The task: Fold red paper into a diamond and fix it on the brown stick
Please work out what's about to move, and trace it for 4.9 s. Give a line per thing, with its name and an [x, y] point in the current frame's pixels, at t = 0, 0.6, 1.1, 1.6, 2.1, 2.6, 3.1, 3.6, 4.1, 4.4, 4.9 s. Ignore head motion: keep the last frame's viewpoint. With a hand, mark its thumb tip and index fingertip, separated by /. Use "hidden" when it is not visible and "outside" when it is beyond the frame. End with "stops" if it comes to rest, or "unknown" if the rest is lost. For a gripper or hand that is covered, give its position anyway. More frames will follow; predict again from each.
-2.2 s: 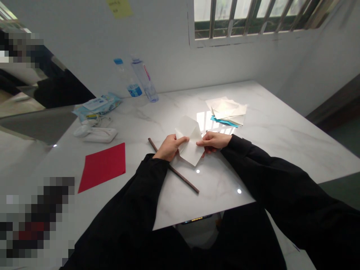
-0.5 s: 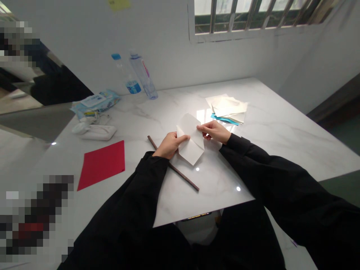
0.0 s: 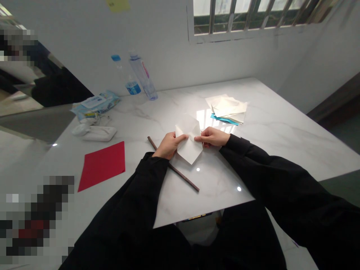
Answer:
folded white paper: [189, 140] [189, 141] [191, 146] [191, 147] stops
right hand: [193, 140]/[204, 146] [192, 142]/[196, 144] [194, 132]/[193, 127] [194, 133]/[192, 133] [197, 132]/[190, 125] [198, 132]/[188, 129] [193, 134]/[188, 133] [197, 134]/[187, 129] [196, 128]/[192, 129] [196, 129]/[190, 127] [197, 134]/[187, 131]

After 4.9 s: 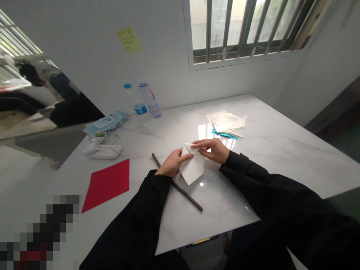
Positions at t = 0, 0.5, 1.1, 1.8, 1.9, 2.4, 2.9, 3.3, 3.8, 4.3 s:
folded white paper: [192, 164] [193, 164] [190, 163] [193, 160] [195, 159] [194, 161] [195, 159] stops
left hand: [194, 156]/[195, 151] [196, 157]/[195, 152] [191, 159]/[191, 149] [189, 158]/[190, 147] [191, 158]/[193, 152] [193, 158]/[197, 159] [196, 161]/[196, 149] [196, 162]/[195, 149] [196, 162]/[191, 148] [196, 165]/[190, 149]
right hand: [200, 151]/[191, 148] [197, 149]/[191, 144] [195, 152]/[193, 139] [201, 152]/[197, 151] [202, 153]/[198, 153] [199, 161]/[193, 156] [199, 163]/[196, 157] [197, 164]/[191, 156] [199, 165]/[193, 152] [201, 166]/[196, 149]

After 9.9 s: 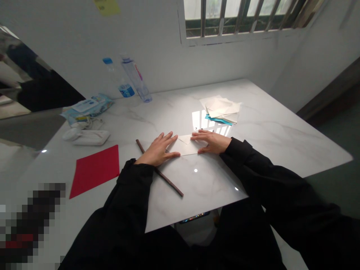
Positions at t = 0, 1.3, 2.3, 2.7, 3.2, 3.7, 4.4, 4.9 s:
right hand: [198, 153]/[190, 140] [197, 153]/[190, 140] [197, 153]/[190, 140] [197, 151]/[193, 140] [201, 140]/[192, 138] [195, 145]/[191, 146] [194, 157]/[192, 155] [197, 150]/[196, 152]

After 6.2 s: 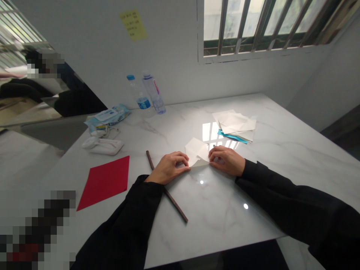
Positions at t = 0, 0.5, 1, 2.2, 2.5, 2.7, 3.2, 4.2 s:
left hand: [191, 167]/[188, 169] [190, 164]/[189, 167] [193, 163]/[188, 167] [197, 160]/[198, 156] [196, 161]/[198, 155] [195, 161]/[198, 156] stops
right hand: [212, 163]/[212, 165] [208, 160]/[212, 162] [207, 158]/[211, 160] [207, 159]/[205, 158] [207, 158]/[205, 158] [209, 159]/[205, 158] [211, 163]/[207, 164] [204, 173]/[193, 168]

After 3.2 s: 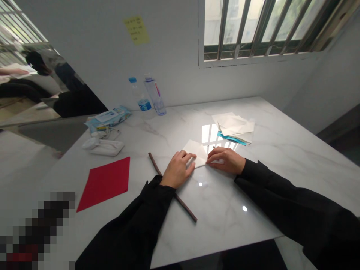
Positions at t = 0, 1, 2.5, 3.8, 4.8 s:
left hand: [194, 163]/[198, 158] [194, 165]/[196, 158] [196, 165]/[199, 157] [194, 163]/[197, 156] [187, 158]/[191, 154]
right hand: [210, 164]/[207, 166] [203, 175]/[194, 169] [206, 173]/[195, 170] [201, 179]/[197, 170] [205, 145]/[202, 149]

